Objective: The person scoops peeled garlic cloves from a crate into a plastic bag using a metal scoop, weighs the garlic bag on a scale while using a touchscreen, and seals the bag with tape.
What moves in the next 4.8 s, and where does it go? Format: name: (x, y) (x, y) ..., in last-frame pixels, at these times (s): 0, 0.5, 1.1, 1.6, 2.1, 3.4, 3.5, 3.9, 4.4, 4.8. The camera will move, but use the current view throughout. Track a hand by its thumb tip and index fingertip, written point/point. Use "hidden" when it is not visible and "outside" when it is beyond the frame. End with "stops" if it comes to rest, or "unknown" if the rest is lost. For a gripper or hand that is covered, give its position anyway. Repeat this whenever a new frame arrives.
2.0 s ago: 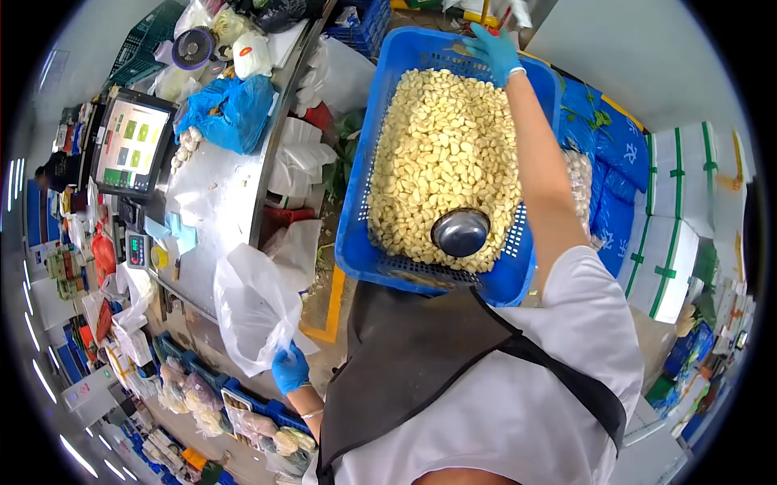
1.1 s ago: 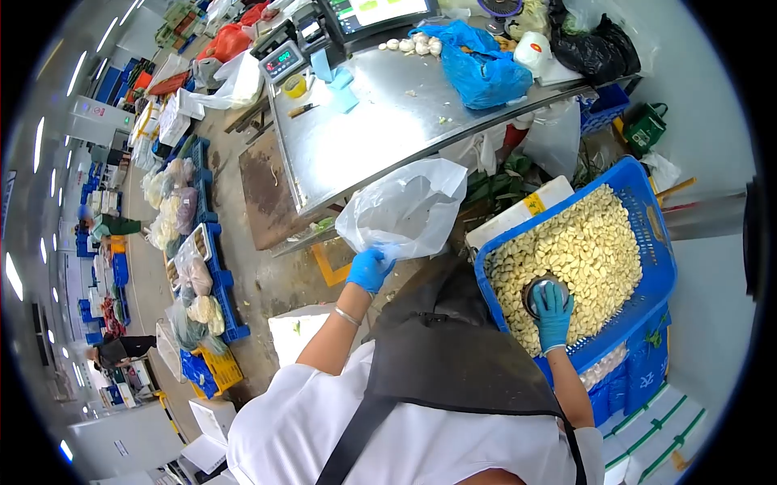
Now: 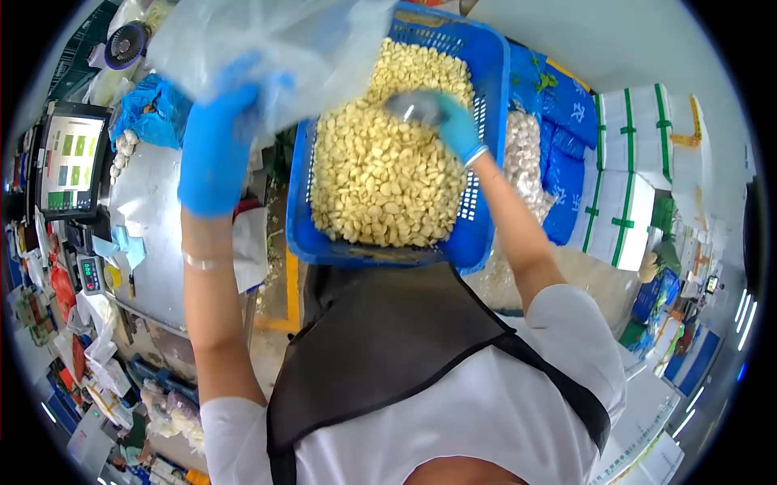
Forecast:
translucent plastic bag: (277, 51) (204, 80) (162, 248) (172, 249) (170, 241) (458, 60) (485, 92) (372, 98) (366, 102) (345, 102)
round metal scoop bowl: (414, 108) (416, 89) (421, 77) (421, 77) (419, 68) hidden hidden hidden hidden hidden
left hand: (247, 92)/(259, 62) (174, 152)/(168, 133) (169, 316)/(169, 300) (176, 306)/(176, 291) (186, 302)/(189, 291) (325, 35)/outside (341, 30)/(352, 16) (314, 103)/(315, 85) (315, 107)/(310, 88) (276, 87)/(271, 73)
right hand: (437, 119)/(423, 98) (425, 122)/(411, 88) (383, 116)/(364, 104) (361, 194)/(338, 199) (418, 89)/(421, 67) (455, 54)/(456, 39) (453, 67)/(452, 56) (439, 147)/(438, 146) (431, 157)/(432, 159) (443, 155)/(443, 155)

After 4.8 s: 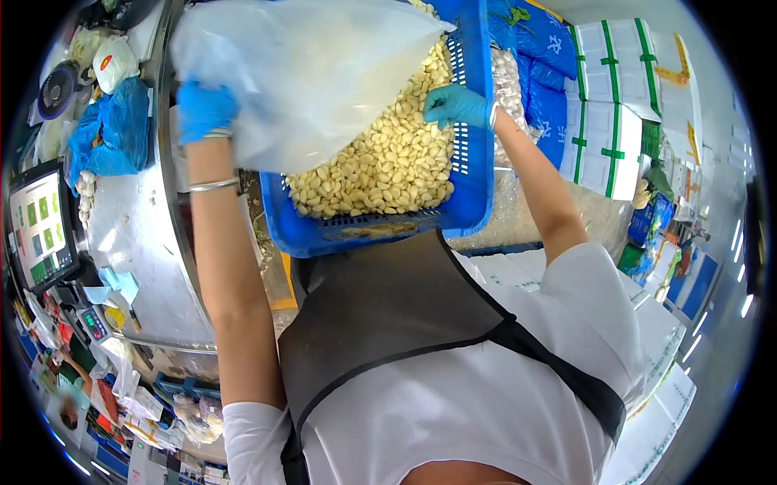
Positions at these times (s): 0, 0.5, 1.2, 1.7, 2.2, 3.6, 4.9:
translucent plastic bag: (303, 75) (149, 13) outside (393, 70) (343, 57) (376, 36) (359, 38)
round metal scoop bowl: hidden (381, 13) (364, 83) (387, 188) (363, 34) (387, 45) (387, 38)
left hand: (219, 80)/(210, 65) (89, 69)/(107, 52) outside (308, 123)/(302, 101) (341, 138)/(345, 121) (373, 138)/(357, 99) (356, 127)/(344, 92)
right hand: (426, 114)/(425, 114) (410, 29)/(389, 2) (389, 82)/(378, 76) (403, 151)/(392, 155) (380, 33)/(373, 20) (402, 38)/(398, 27) (414, 40)/(411, 23)

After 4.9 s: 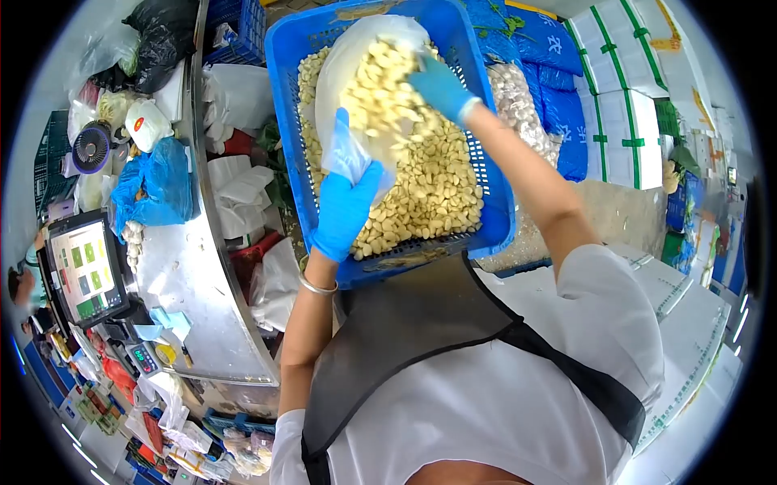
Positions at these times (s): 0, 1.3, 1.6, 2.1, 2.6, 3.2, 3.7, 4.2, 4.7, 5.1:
translucent plastic bag: (362, 91) (362, 88) (348, 90) (352, 92) (356, 91) (363, 101) (349, 96) (337, 92) (358, 98) (358, 94)
round metal scoop bowl: (388, 82) (378, 75) (397, 64) (386, 202) (371, 88) (391, 132) (404, 164) (368, 120) (386, 204) (410, 154)
left hand: (373, 169)/(359, 140) (367, 151)/(332, 109) (340, 138)/(306, 97) (338, 157)/(304, 119) (382, 157)/(369, 132) (365, 165)/(343, 134) (348, 183)/(341, 168) (351, 150)/(345, 135) (354, 161)/(326, 127) (354, 164)/(323, 125)
right hand: (411, 81)/(406, 65) (407, 68)/(402, 55) (442, 88)/(430, 49) (401, 186)/(404, 190) (409, 83)/(401, 56) (413, 160)/(406, 154) (432, 136)/(419, 132) (442, 111)/(429, 77) (407, 196)/(404, 200) (427, 132)/(410, 132)

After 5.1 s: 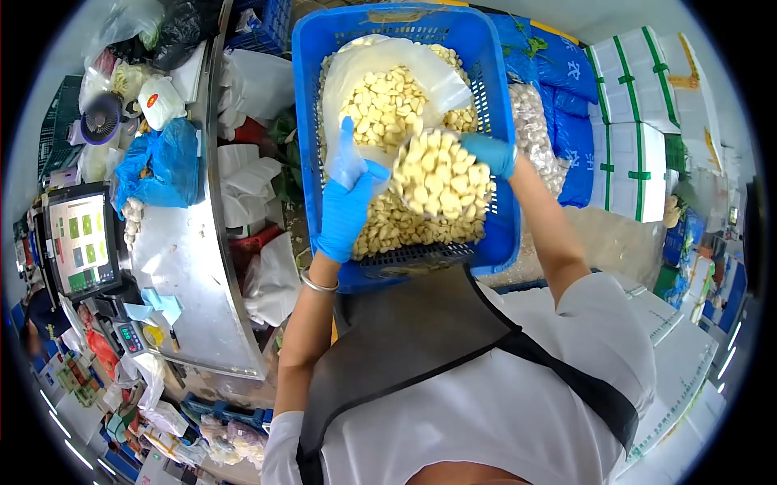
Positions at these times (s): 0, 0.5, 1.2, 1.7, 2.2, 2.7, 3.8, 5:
round metal scoop bowl: (441, 176) (396, 128) (396, 128) (396, 128) (406, 116) (463, 174) (383, 86) (424, 182)
left hand: (374, 173)/(347, 129) (387, 168)/(354, 128) (385, 161)/(352, 124) (381, 165)/(351, 125) (384, 169)/(352, 124) (346, 87)/(342, 50) (358, 150)/(333, 105) (231, 197)/(271, 194)
right hand: (447, 149)/(430, 146) (426, 96)/(420, 86) (430, 99)/(424, 96) (430, 99)/(427, 94) (416, 133)/(419, 112) (488, 164)/(476, 139) (418, 99)/(397, 68) outside

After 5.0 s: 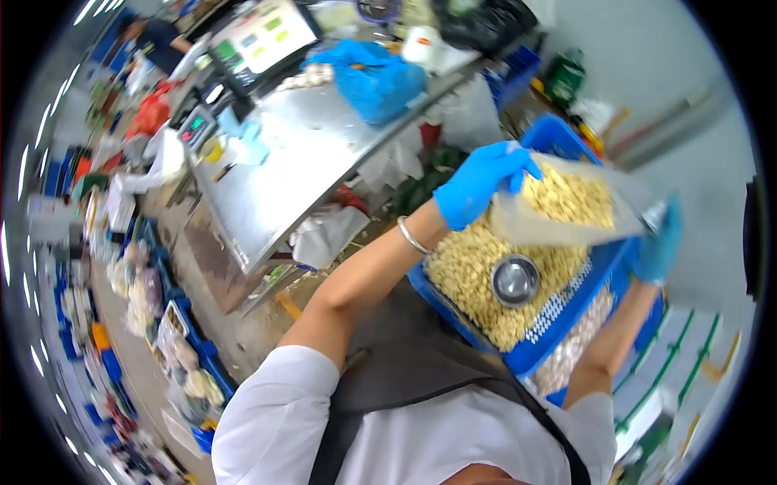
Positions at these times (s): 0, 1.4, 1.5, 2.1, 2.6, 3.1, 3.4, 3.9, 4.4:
translucent plastic bag: (568, 200) (190, 261) (200, 259) (209, 258) stops
left hand: (525, 151)/(536, 174) (154, 290)/(159, 288) (167, 288)/(170, 285) (175, 289)/(175, 301) (172, 288)/(168, 301) (178, 282)/(170, 295) (186, 283)/(186, 287) (172, 274)/(178, 273) (183, 279)/(187, 286)
right hand: (671, 208)/(664, 193) (168, 225)/(173, 231) (179, 223)/(184, 229) (222, 234)/(224, 232) (202, 231)/(204, 228) (195, 267)/(200, 266) (182, 266)/(184, 262) (223, 241)/(226, 226) (513, 282)/(524, 293)

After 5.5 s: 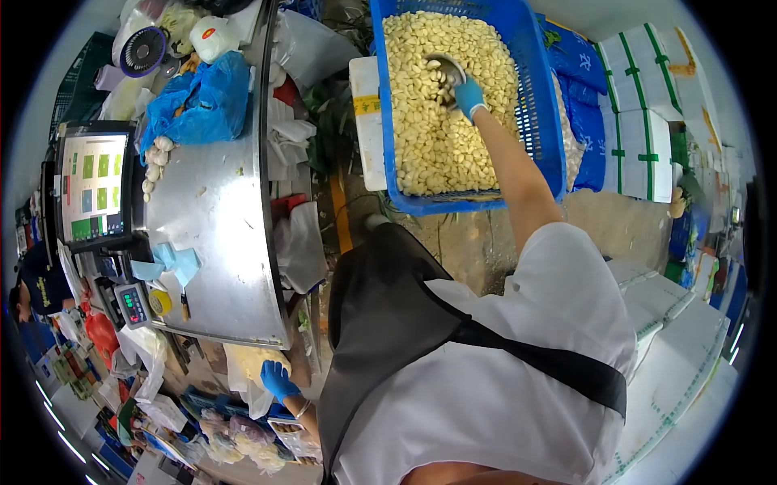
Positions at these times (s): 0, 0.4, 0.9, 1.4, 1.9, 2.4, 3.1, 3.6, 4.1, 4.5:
translucent plastic bag: (255, 370) (253, 370) (242, 386) (243, 379) (249, 373) (254, 363) stops
round metal scoop bowl: (442, 81) (447, 105) (282, 229) (250, 406) (243, 369) (237, 385) (239, 395) (231, 290) (373, 229) (330, 308)
left hand: (265, 364)/(265, 359) (262, 364)/(260, 360) (263, 410)/(272, 427) (260, 416)/(253, 413) (255, 418)/(250, 414) (275, 424)/(271, 423) (281, 419)/(279, 417) (257, 428)/(257, 431) (256, 360)/(248, 378) (249, 371)/(251, 369)
right hand: (456, 83)/(459, 77) (464, 111)/(460, 114) (304, 190)/(300, 173) (250, 387)/(254, 385) (239, 353)/(243, 347) (234, 370)/(236, 364) (242, 378)/(245, 380) (269, 279)/(260, 268) (368, 172)/(381, 158) (270, 279)/(269, 272)

